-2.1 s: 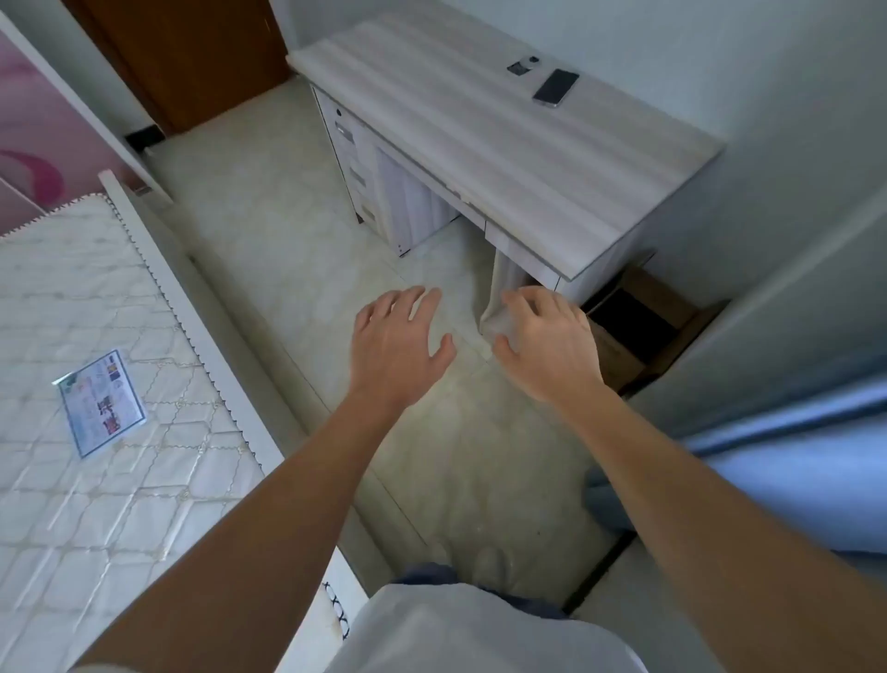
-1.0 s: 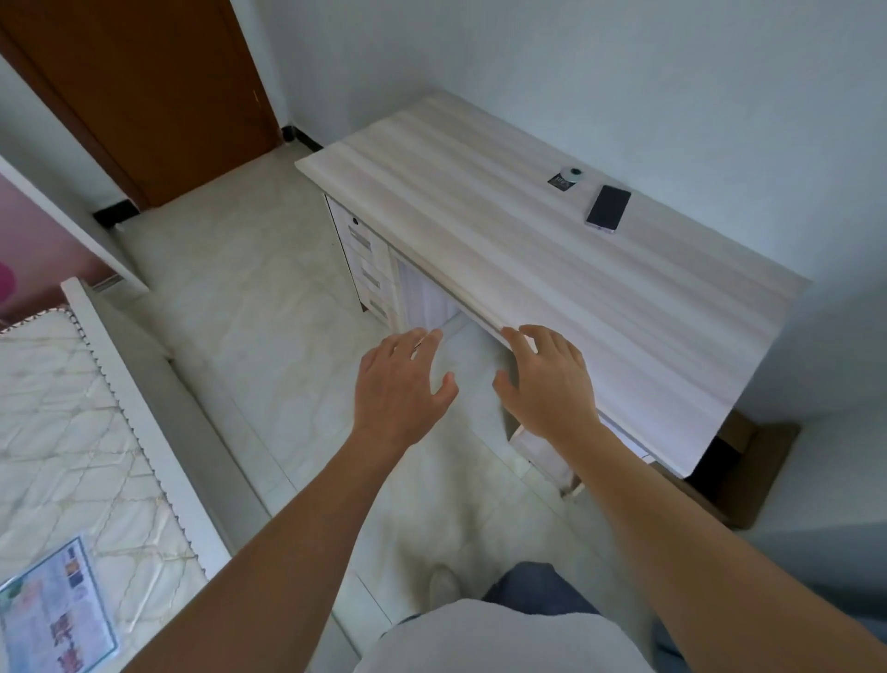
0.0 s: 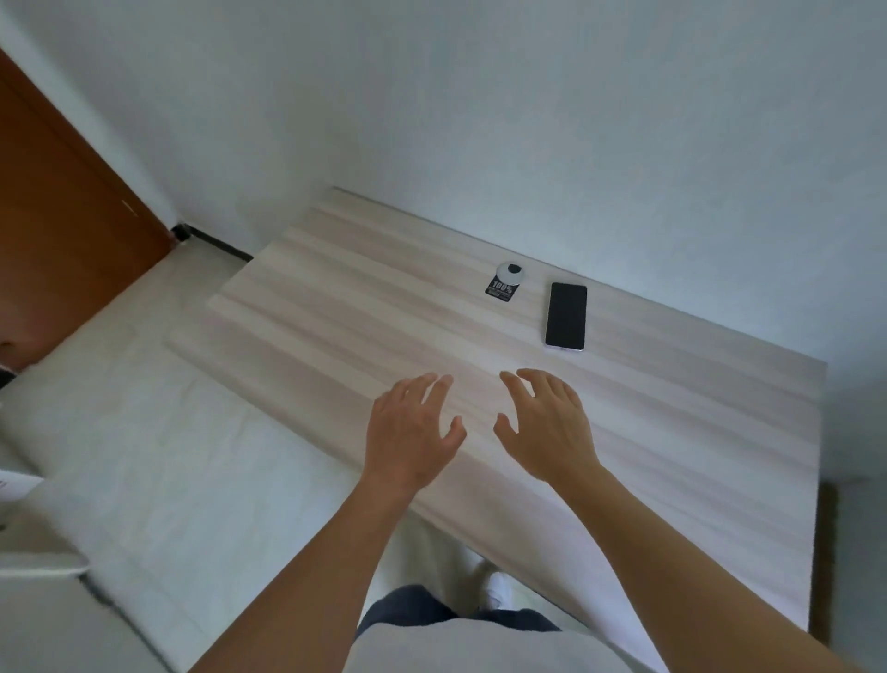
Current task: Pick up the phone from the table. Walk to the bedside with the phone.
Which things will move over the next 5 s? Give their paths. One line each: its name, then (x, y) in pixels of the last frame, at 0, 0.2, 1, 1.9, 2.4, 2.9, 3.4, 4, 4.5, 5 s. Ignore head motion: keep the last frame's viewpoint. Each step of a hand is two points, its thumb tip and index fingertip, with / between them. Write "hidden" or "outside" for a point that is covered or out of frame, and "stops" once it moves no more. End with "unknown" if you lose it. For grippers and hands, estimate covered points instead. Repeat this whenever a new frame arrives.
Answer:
black smartphone: (565, 316) (565, 316) (565, 316) (567, 313) (571, 304) (545, 319) (523, 362) (434, 396) (221, 494) outside
left hand: (456, 418)/(444, 381) (484, 389)/(476, 358) (503, 349)/(506, 310) (494, 370)/(503, 311) (517, 304)/(512, 319) (527, 312)/(533, 314) (500, 353)/(508, 353) (409, 402)/(415, 396) (190, 522)/(198, 511) outside
right hand: (501, 419)/(510, 380) (532, 401)/(545, 369) (566, 355)/(587, 340) (549, 312)/(583, 316) (570, 297)/(581, 302) (548, 315)/(553, 315) (530, 352)/(529, 356) (436, 382)/(439, 384) (216, 478)/(220, 476) outside/(4, 488)

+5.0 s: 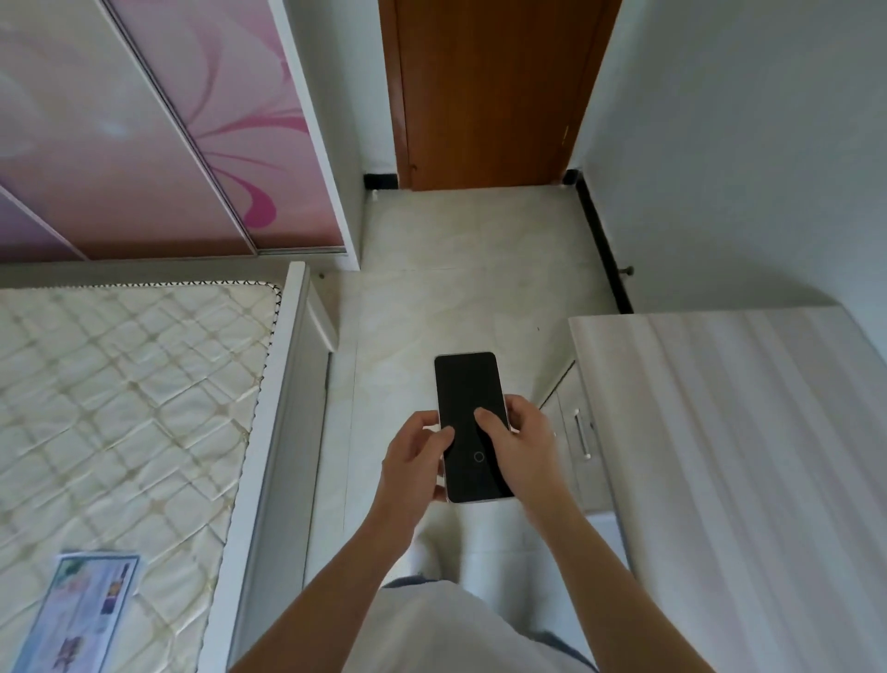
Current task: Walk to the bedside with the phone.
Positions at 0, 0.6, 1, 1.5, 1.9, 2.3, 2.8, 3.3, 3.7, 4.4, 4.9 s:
black smartphone: (474, 426) (403, 268) (403, 149) (359, 108) (282, 61) (221, 45) (153, 30) (103, 22) (6, 31) outside outside
left hand: (444, 428)/(451, 423) (384, 278)/(388, 275) (384, 166)/(391, 165) (341, 124)/(348, 121) (273, 83)/(279, 81) (218, 72)/(221, 68) (157, 61)/(158, 55) (109, 53)/(108, 44) (13, 61)/(18, 59) outside outside
right hand: (481, 410)/(484, 416) (414, 265)/(419, 275) (405, 156)/(411, 166) (360, 121)/(368, 133) (284, 73)/(292, 82) (228, 63)/(233, 66) (159, 53)/(163, 57) (109, 51)/(117, 54) (16, 55)/(23, 63) outside outside

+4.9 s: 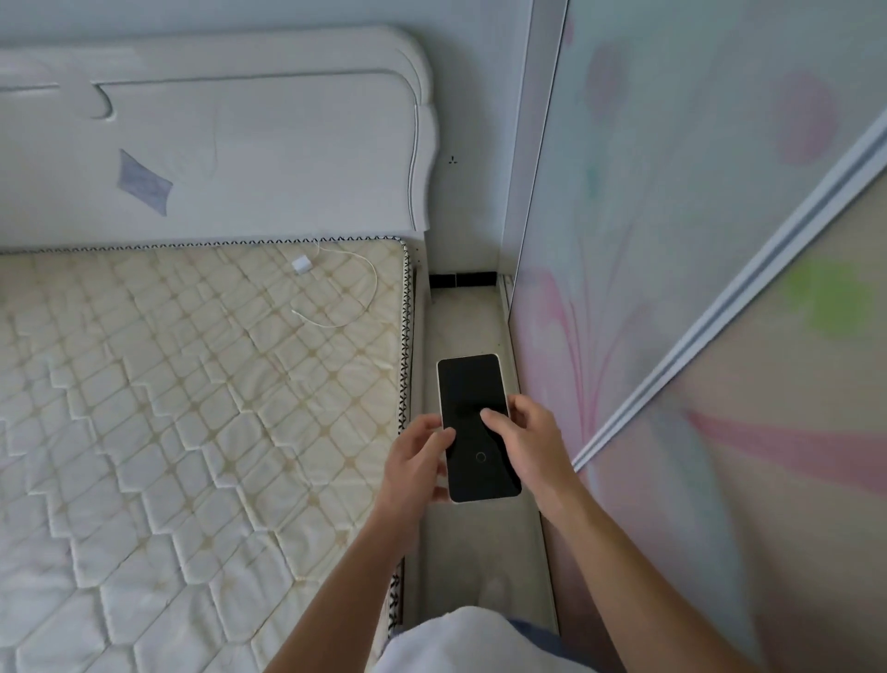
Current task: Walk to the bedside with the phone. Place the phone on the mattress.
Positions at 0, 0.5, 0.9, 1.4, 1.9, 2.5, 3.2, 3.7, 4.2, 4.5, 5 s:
black smartphone: (478, 426) (479, 311) (441, 214) (416, 168) (371, 133) (302, 154) (284, 209) (307, 268) (294, 296) stops
left hand: (449, 435)/(462, 434) (458, 312)/(467, 308) (424, 211)/(431, 212) (401, 164)/(406, 165) (359, 131)/(364, 134) (297, 151)/(300, 153) (278, 209)/(279, 209) (304, 271)/(306, 274) (292, 298)/(289, 303) (291, 301)/(288, 305) (294, 321)/(270, 320)
right hand: (484, 413)/(482, 417) (483, 296)/(481, 299) (444, 200)/(442, 201) (417, 156)/(417, 158) (371, 125)/(372, 123) (298, 144)/(300, 146) (278, 200)/(282, 206) (304, 264)/(305, 264) (296, 290)/(295, 286) (297, 294)/(296, 289) (307, 263)/(300, 258)

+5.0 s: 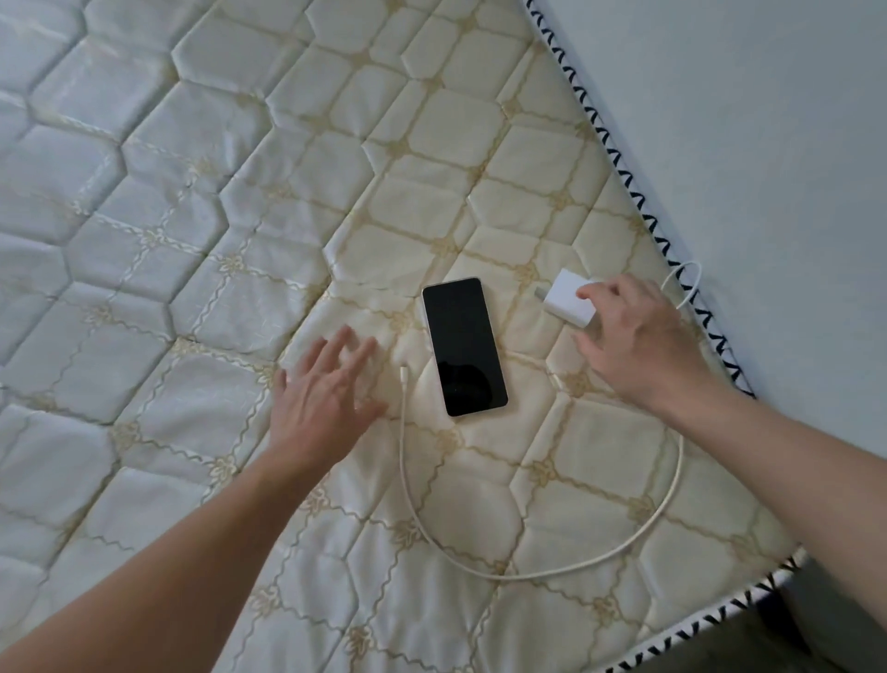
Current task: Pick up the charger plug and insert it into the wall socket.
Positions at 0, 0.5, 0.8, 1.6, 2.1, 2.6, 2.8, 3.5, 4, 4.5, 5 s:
white charger plug: (572, 298) (569, 319) (628, 379) outside outside outside outside outside outside outside outside
white charging cable: (674, 486) (666, 502) (629, 551) outside outside outside outside outside (879, 640) (841, 621) (805, 614)
left hand: (389, 401)/(369, 334) (386, 408)/(370, 334) (387, 408)/(370, 338) outside unknown
right hand: (581, 336)/(588, 299) (555, 346)/(585, 314) (598, 398)/(646, 393) outside outside outside outside outside outside outside outside

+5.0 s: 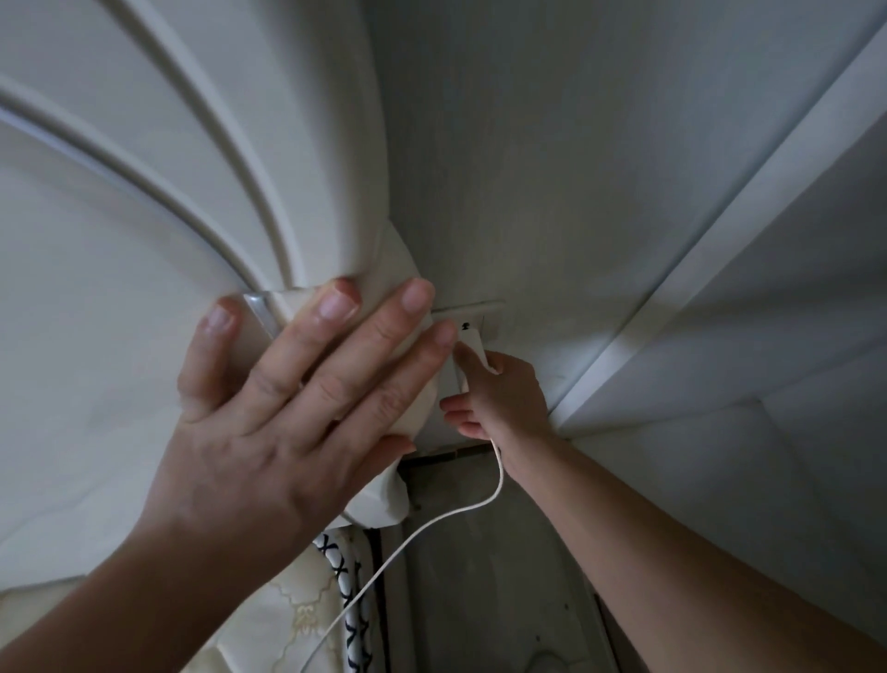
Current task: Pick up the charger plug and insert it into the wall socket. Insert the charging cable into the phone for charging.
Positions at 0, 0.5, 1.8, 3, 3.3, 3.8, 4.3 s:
white charging cable: (402, 545) (405, 536) outside outside outside outside outside
left hand: (398, 414)/(409, 315) (407, 514)/(441, 342) unknown
right hand: (455, 341)/(457, 355) (445, 358)/(483, 363) unknown

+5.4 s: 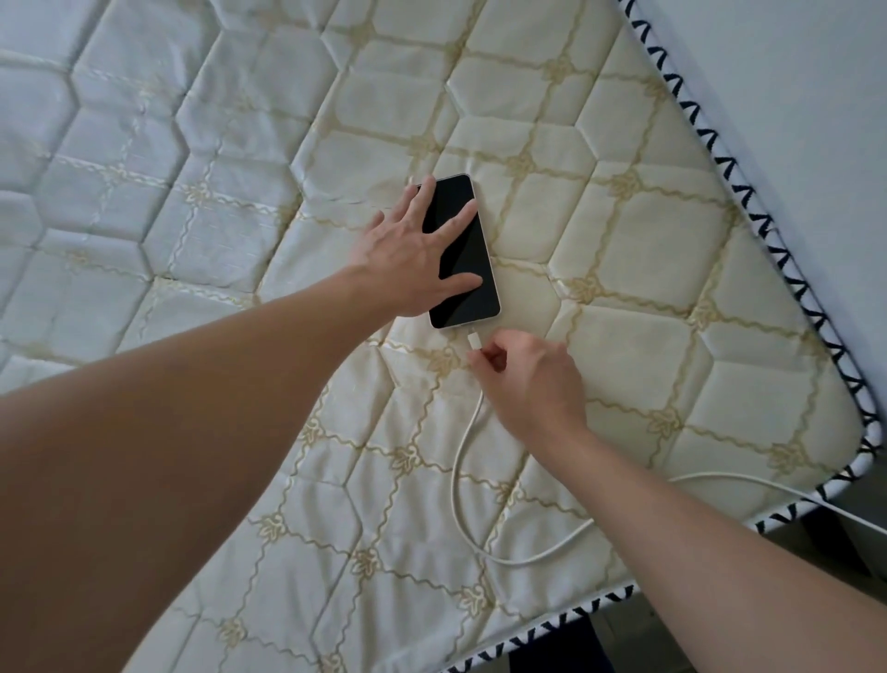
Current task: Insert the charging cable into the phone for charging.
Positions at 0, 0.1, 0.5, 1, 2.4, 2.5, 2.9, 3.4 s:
black smartphone: (456, 251) (456, 251) (456, 251) (456, 251) (459, 255) (460, 254) (456, 253) (445, 214)
white charging cable: (571, 537) (571, 535) (565, 541) (555, 547) (547, 548) (550, 547) (459, 486) (459, 483)
left hand: (480, 278)/(471, 199) (480, 276)/(472, 197) (479, 276)/(470, 197) (479, 275)/(472, 196) (479, 277)/(470, 199) (478, 277)/(469, 199) (479, 279)/(472, 202) (429, 232)/(388, 162)
right hand: (477, 346)/(490, 369) (473, 342)/(486, 365) (466, 340)/(477, 362) (465, 347)/(478, 372) (471, 344)/(483, 367) (470, 341)/(481, 363) (469, 333)/(477, 354) (458, 314)/(468, 330)

